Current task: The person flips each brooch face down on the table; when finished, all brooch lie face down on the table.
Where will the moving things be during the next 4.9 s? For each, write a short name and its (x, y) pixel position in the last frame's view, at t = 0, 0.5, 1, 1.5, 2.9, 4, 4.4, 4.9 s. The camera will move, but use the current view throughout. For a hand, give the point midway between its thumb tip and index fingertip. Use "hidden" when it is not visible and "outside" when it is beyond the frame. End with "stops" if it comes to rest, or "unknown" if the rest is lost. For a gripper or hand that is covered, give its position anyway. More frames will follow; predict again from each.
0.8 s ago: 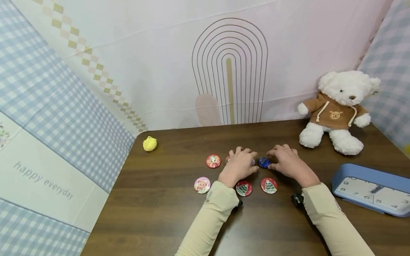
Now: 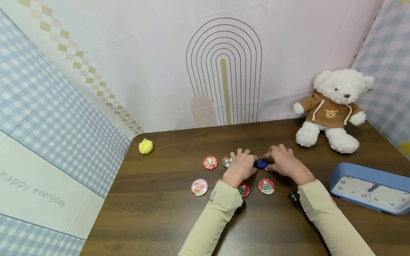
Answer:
left hand: (260, 163) (259, 163) (257, 161) (258, 160) (262, 164) (252, 163) (244, 162) (244, 163)
right hand: (264, 163) (266, 163) (266, 163) (266, 163) (269, 163) (262, 161) (253, 161) (248, 164)

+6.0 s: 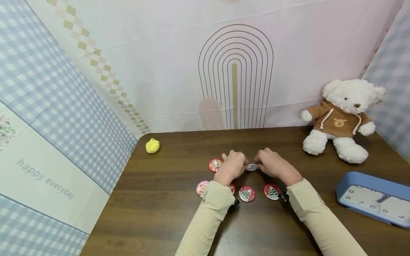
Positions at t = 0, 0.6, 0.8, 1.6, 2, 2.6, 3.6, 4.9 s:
left hand: (249, 168) (246, 167) (246, 166) (249, 166) (249, 167) (239, 167) (232, 169) (230, 156)
right hand: (258, 167) (259, 166) (258, 165) (257, 164) (256, 164) (244, 163) (240, 168) (236, 158)

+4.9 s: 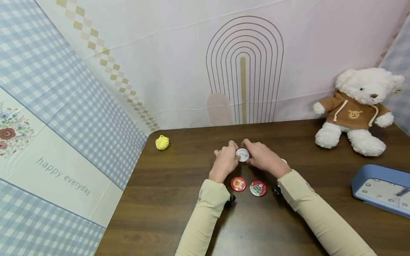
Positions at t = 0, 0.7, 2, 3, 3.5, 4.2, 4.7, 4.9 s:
left hand: (239, 152) (240, 152) (243, 161) (241, 161) (231, 160) (225, 162) stops
right hand: (246, 154) (246, 152) (248, 160) (245, 159) (234, 159) (230, 161) stops

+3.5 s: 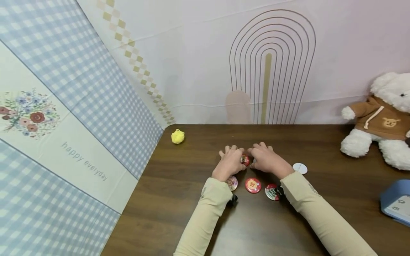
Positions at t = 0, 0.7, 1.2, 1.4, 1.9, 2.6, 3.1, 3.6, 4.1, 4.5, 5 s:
red and white festive brooch: (245, 160) (242, 161) (242, 160) (243, 161) (242, 157) (239, 153) (240, 154) (242, 154) (241, 154) (239, 158) (239, 159)
left hand: (246, 160) (241, 162) (240, 162) (241, 162) (242, 159) (242, 150) (241, 149) (243, 154) (242, 158) (240, 158) (240, 161)
right hand: (250, 160) (245, 161) (246, 160) (245, 160) (246, 156) (246, 154) (243, 154) (244, 155) (244, 157) (244, 161) (244, 163)

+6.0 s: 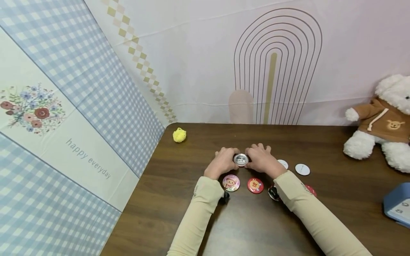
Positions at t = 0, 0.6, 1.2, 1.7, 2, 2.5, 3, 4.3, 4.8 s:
pink cartoon brooch: (231, 183) (231, 183) (231, 183) (231, 182) (230, 182) (231, 180) (231, 181) (237, 167) (237, 169)
left hand: (241, 162) (236, 162) (233, 170) (229, 178) (228, 182) (229, 183) (230, 182) (235, 166) (236, 165)
right hand: (247, 162) (243, 164) (239, 174) (236, 182) (236, 184) (237, 184) (239, 185) (243, 166) (242, 162)

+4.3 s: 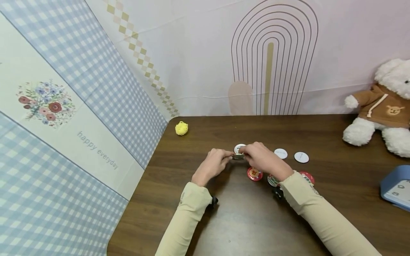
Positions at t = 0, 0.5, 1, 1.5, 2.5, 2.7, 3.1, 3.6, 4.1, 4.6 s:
pink cartoon brooch: (238, 156) (238, 158) (236, 159) (236, 163) (236, 168) (236, 168) (236, 168) (237, 169) (240, 169) hidden
left hand: (235, 156) (237, 155) (237, 158) (237, 163) (239, 169) (240, 170) (239, 170) (242, 169) (249, 172) (254, 176)
right hand: (243, 156) (242, 152) (242, 152) (240, 160) (240, 171) (240, 171) (240, 172) (243, 172) (255, 173) (260, 175)

